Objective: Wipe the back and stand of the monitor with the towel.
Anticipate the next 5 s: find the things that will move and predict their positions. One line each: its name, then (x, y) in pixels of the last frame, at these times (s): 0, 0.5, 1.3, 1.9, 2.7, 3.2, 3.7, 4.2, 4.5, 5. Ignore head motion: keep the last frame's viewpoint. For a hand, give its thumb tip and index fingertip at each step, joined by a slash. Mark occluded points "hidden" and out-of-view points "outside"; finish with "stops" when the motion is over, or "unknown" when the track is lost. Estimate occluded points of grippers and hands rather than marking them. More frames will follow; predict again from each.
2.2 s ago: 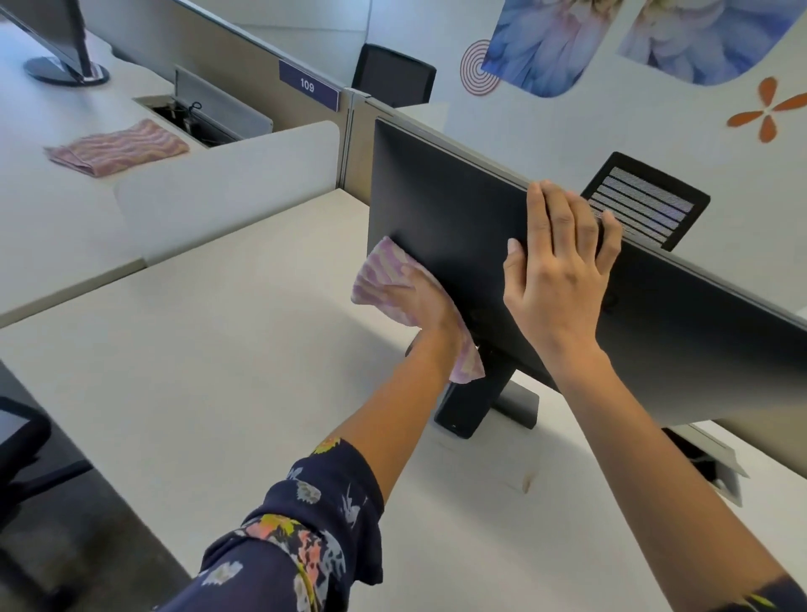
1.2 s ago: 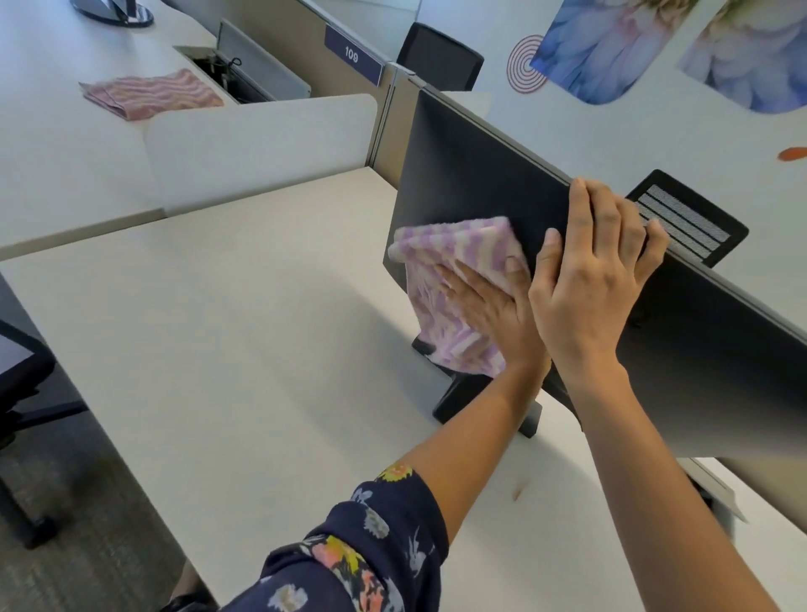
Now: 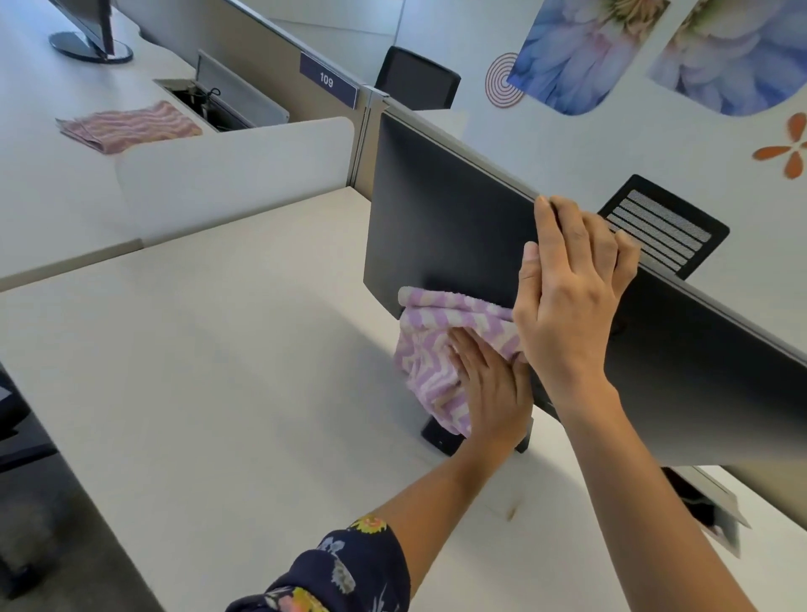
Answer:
black BenQ monitor: (590, 322) (586, 319) (594, 327) (593, 322) (583, 333) (561, 323) (561, 323) (561, 323) (561, 323) (554, 322)
purple and white zigzag towel: (451, 353) (445, 317) (419, 319) (452, 331) (412, 286) (415, 259) (417, 283) (512, 328) (566, 320) (472, 410)
left hand: (522, 359)/(475, 331) (518, 352)/(506, 316) (429, 292)/(385, 282) (521, 360)/(521, 332) (445, 281)/(388, 242) (468, 314)/(457, 257) (437, 330)/(438, 276) (425, 273)/(457, 259) (486, 200)/(526, 189) (502, 215)/(527, 178)
right hand: (543, 245)/(556, 203) (542, 244)/(552, 202) (548, 245)/(556, 206) (539, 243)/(547, 203) (534, 249)/(548, 203) (500, 311)/(522, 266) (418, 323)/(452, 297) (506, 306)/(577, 321) (512, 284)/(580, 268) (475, 386)/(513, 375)

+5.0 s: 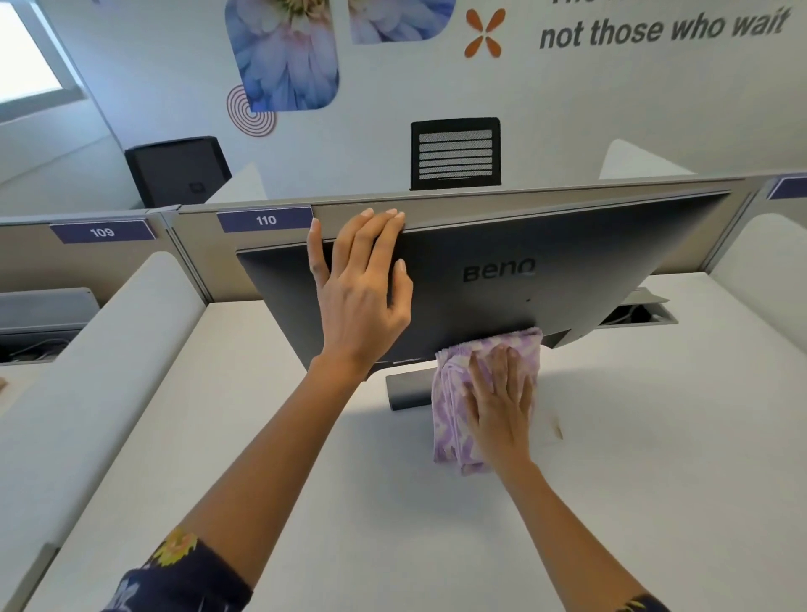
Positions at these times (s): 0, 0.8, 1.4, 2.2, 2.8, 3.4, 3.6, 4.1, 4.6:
purple and white zigzag towel: (483, 397) (531, 305) (481, 351) (481, 412) (481, 416) (477, 419) (478, 418) (473, 419) (493, 457)
right hand: (470, 379)/(485, 347) (530, 284)/(581, 253) (445, 360)/(453, 325) (452, 394)/(462, 367) (444, 411)/(459, 373) (468, 375)/(488, 358) (447, 405)/(459, 369) (457, 390)/(488, 360) (449, 458)/(463, 408)

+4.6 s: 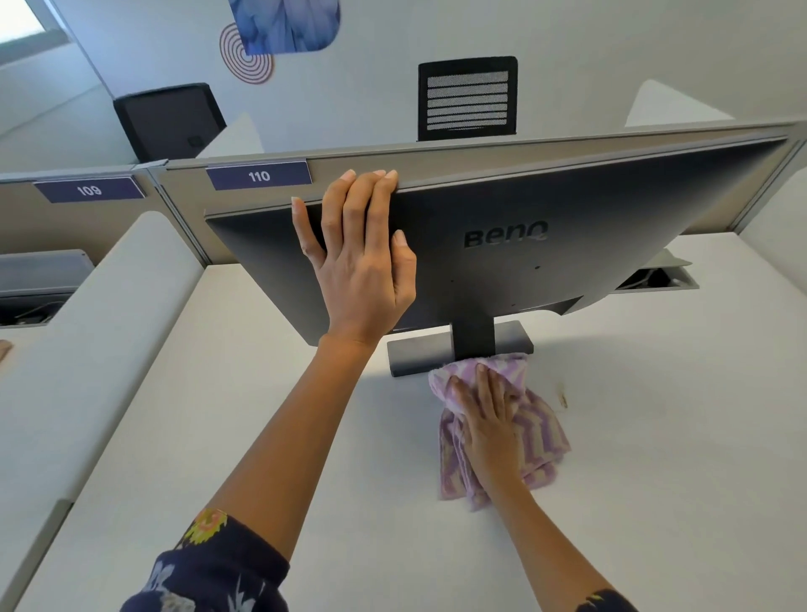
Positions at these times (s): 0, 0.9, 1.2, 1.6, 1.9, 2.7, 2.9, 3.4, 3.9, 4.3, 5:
purple and white zigzag towel: (496, 427) (501, 427) (502, 420) (487, 385) (498, 401) (502, 384) (496, 369) (512, 370) (505, 375) (503, 378) (495, 391)
right hand: (451, 426)/(466, 377) (469, 411)/(498, 372) (464, 422)/(462, 375) (457, 389)/(448, 346) (453, 414)/(440, 381) (448, 416)/(448, 395) (451, 377)/(438, 344) (488, 335)/(504, 318) (476, 333)/(495, 330) (460, 327)/(490, 324) (478, 344)/(489, 341)

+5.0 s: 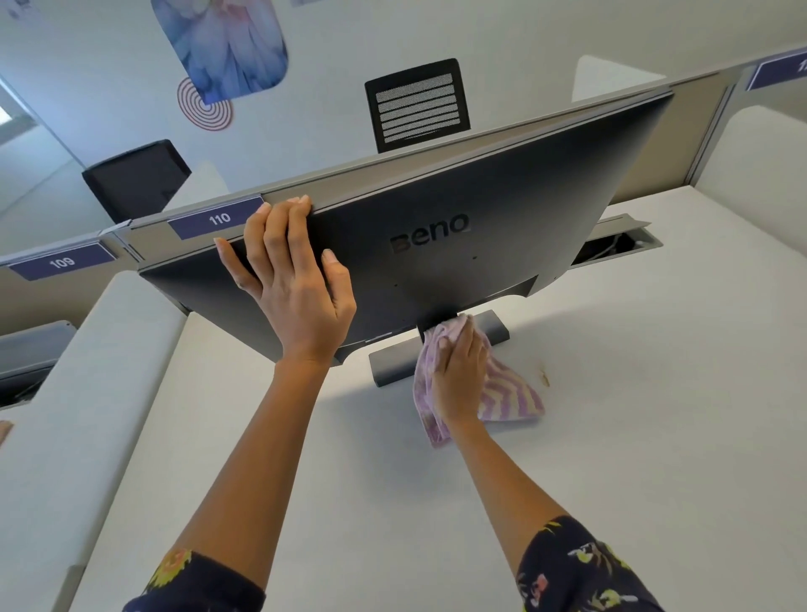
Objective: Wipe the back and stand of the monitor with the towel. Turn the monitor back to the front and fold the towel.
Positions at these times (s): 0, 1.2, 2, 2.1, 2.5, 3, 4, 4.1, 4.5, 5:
purple and white zigzag towel: (470, 381) (457, 367) (486, 397) (494, 401) (592, 404) (728, 366) (758, 408) (765, 413) (782, 417) (782, 417)
left hand: (324, 241)/(299, 203) (327, 242)/(303, 202) (346, 258)/(315, 211) (376, 293)/(352, 244) (567, 431)/(563, 377) (744, 457)/(724, 391) (717, 454)/(688, 391) (699, 449)/(672, 387) (628, 415)/(598, 366) (501, 396)/(473, 367)
right hand: (443, 339)/(458, 334) (422, 383)/(406, 345) (463, 429)/(440, 393) (472, 425)/(454, 397) (600, 414)/(584, 379) (744, 380)/(755, 364) (774, 417)/(764, 409) (768, 402)/(759, 392) (677, 371)/(660, 365) (502, 364)/(502, 354)

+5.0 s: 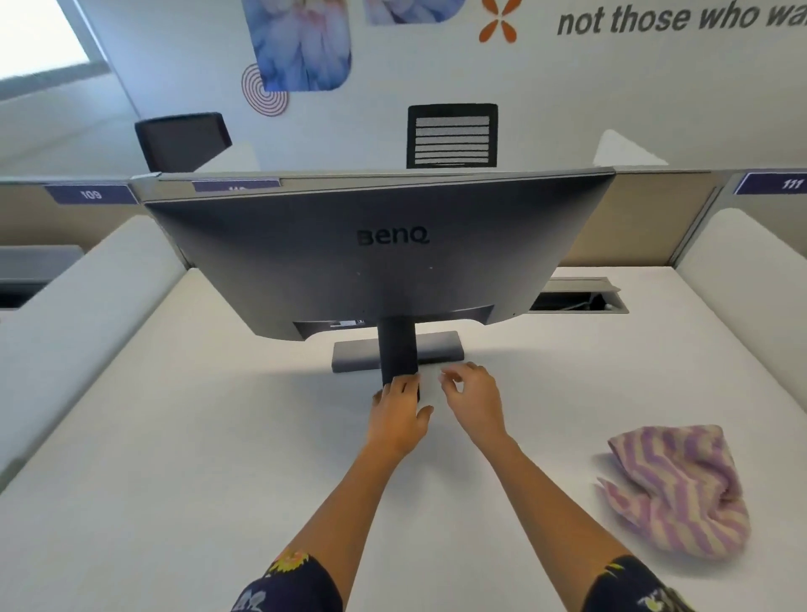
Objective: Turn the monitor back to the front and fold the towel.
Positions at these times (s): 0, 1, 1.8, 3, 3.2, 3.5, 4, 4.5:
left hand: (429, 401)/(414, 370) (373, 367)/(374, 340) (395, 360)/(375, 327) (403, 344)/(376, 322) (429, 341)/(402, 321) (425, 348)/(382, 324) (422, 353)/(382, 321) (419, 353)/(384, 318)
right hand: (440, 373)/(443, 366) (379, 352)/(414, 344) (434, 344)/(446, 341) (457, 346)/(461, 345) (504, 340)/(509, 329) (519, 328)/(541, 310) (534, 325)/(533, 292) (543, 334)/(547, 304)

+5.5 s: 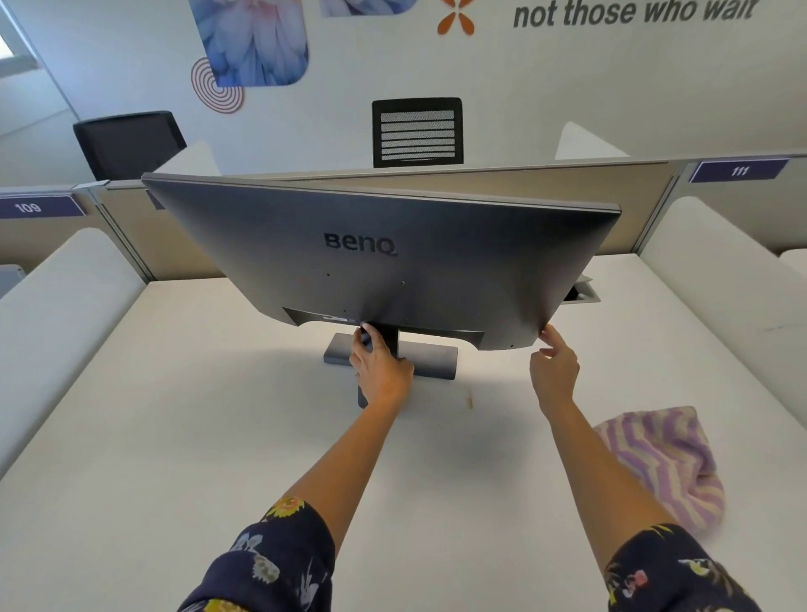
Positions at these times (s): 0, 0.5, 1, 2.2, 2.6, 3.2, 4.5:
black BenQ monitor: (376, 265) (375, 263) (373, 265) (389, 275) (391, 281) (400, 288) (425, 324)
left hand: (401, 360)/(366, 324) (403, 364)/(366, 327) (411, 374)/(375, 331) (508, 434)/(462, 384) (522, 449)/(482, 399) (544, 434)/(495, 404) (546, 463)/(484, 440)
right hand: (543, 364)/(541, 326) (546, 367)/(543, 332) (556, 374)/(546, 345) (563, 441)/(560, 404) (566, 454)/(562, 420) (581, 443)/(565, 421) (560, 477)/(537, 473)

